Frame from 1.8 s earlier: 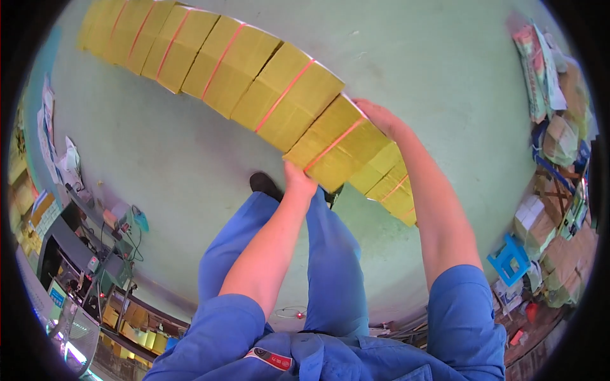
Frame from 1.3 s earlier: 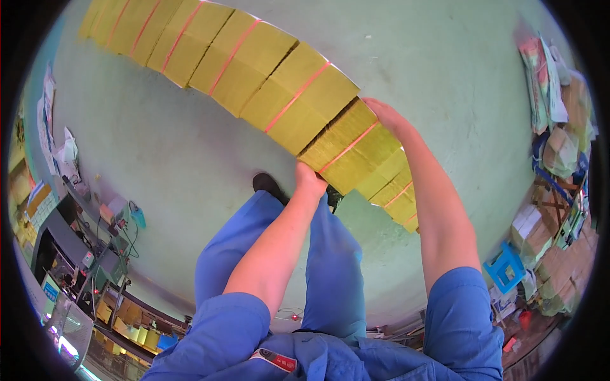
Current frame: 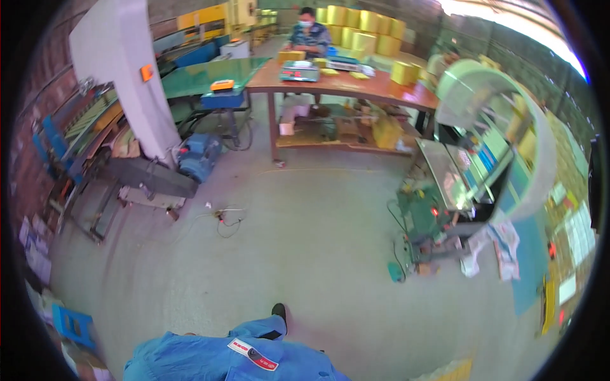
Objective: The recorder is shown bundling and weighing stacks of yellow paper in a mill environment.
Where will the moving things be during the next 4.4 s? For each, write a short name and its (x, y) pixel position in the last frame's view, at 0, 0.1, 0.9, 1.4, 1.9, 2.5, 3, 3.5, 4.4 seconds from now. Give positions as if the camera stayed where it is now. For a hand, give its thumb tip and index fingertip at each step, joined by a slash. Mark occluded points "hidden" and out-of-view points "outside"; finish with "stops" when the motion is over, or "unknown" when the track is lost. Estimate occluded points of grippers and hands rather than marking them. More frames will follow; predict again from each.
left hand: (204, 337)/(205, 335) (211, 327)/(212, 325) (234, 249)/(231, 249) (254, 176)/(250, 181) (350, 138)/(350, 139) (424, 171)/(438, 170) (423, 173)/(437, 170) (404, 178)/(409, 171) (255, 100)/(246, 99)
right hand: (343, 351)/(346, 350) (342, 331)/(345, 330) (365, 241)/(363, 245) (334, 212)/(334, 214) (344, 240)/(339, 242) (425, 247)/(428, 253) (426, 245)/(429, 250) (375, 250)/(377, 252) (331, 154)/(330, 157)

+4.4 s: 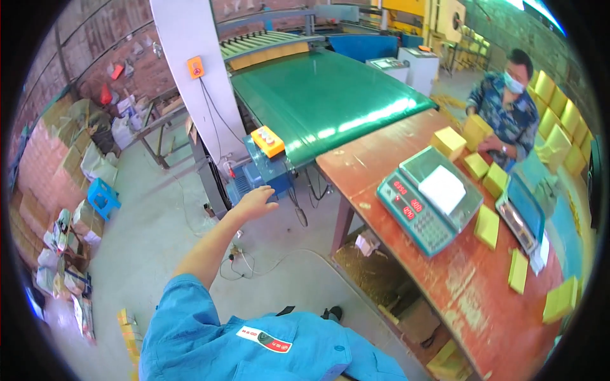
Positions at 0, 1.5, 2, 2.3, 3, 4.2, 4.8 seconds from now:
thin narrow stack of yellow paper: (518, 271) (518, 271) (518, 271) (518, 271) (516, 273) (503, 279) (503, 279)
thin stack of yellow paper: (487, 227) (487, 227) (487, 227) (487, 227) (487, 227) (482, 217) (477, 250)
left hand: (275, 207)/(272, 191) (314, 201)/(323, 180) (319, 204)/(321, 181) (322, 203)/(325, 180) (324, 205)/(324, 183) (324, 207)/(322, 182) (255, 180)/(253, 175)
right hand: (357, 327)/(355, 326) (458, 288)/(469, 281) (457, 288)/(469, 280) (517, 296)/(525, 296) (519, 292)/(524, 296) (483, 213)/(490, 206) (482, 240)/(489, 233)

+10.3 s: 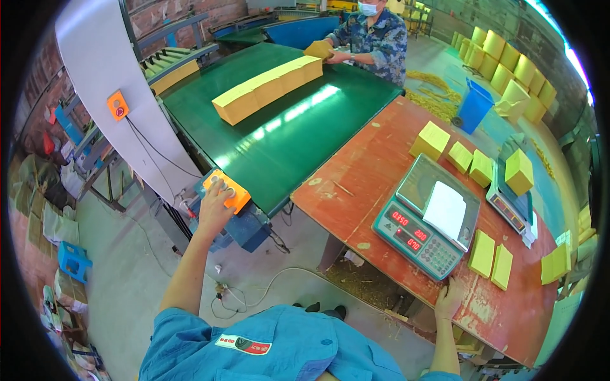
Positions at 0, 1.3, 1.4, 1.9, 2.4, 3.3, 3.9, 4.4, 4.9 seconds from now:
thick block of yellow paper: (230, 108) (230, 108) (230, 108) (230, 108) (230, 108) (230, 108) (230, 108) (348, 184) (342, 219)
left hand: (233, 210)/(231, 194) (231, 210)/(230, 194) (231, 208)/(231, 194) (225, 208)/(224, 191) (223, 203)/(221, 193) (216, 203)/(216, 192) (264, 159)/(257, 142) (337, 168)/(324, 165) (314, 201)/(325, 204)
right hand: (447, 289)/(452, 279) (446, 290)/(452, 278) (446, 291)/(452, 280) (444, 288)/(450, 279) (442, 290)/(449, 279) (440, 292)/(447, 280) (444, 293)/(453, 281) (350, 282)/(350, 271) (346, 272)/(361, 240)

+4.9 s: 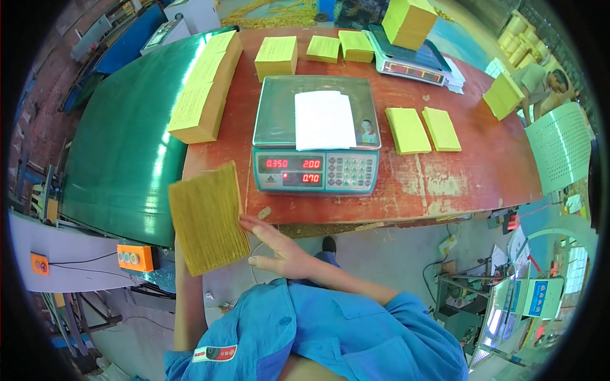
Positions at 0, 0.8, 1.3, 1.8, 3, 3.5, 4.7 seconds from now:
stack of white paper slips: (324, 120) (324, 120) (324, 120) (337, 140) (415, 178) (409, 180) (471, 229)
thick block of yellow paper: (209, 219) (190, 186) stops
left hand: (185, 216)/(200, 206) (172, 181)/(160, 184) (290, 121)/(275, 101) (323, 138)/(316, 114) (406, 185)/(404, 164) (405, 184)/(401, 157) (467, 224)/(468, 216)
right hand: (253, 262)/(244, 223) (210, 204)/(207, 196) (360, 131)/(365, 124) (361, 157)/(355, 159) (411, 194)/(425, 175) (414, 192)/(424, 177) (467, 250)/(466, 242)

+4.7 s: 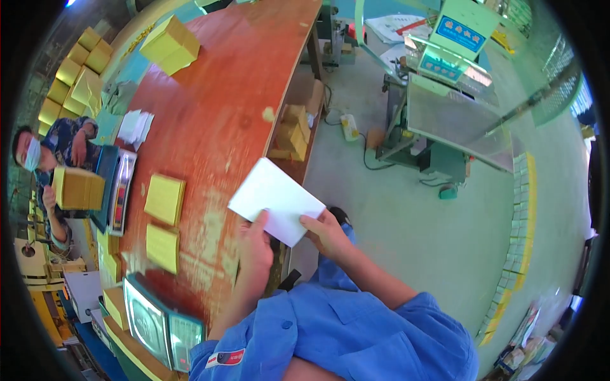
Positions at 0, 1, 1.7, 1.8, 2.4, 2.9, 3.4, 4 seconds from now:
thick block of yellow paper: outside outside outside outside outside outside (119, 333) (135, 347)
left hand: (264, 212)/(257, 201) (268, 175)/(261, 152) outside outside outside outside (129, 332)/(125, 318) outside
right hand: (303, 217)/(298, 202) (301, 114)/(300, 118) (313, 255)/(311, 253) (293, 288)/(291, 286) (240, 373)/(238, 370) outside (130, 336)/(105, 323) (152, 340)/(129, 338)

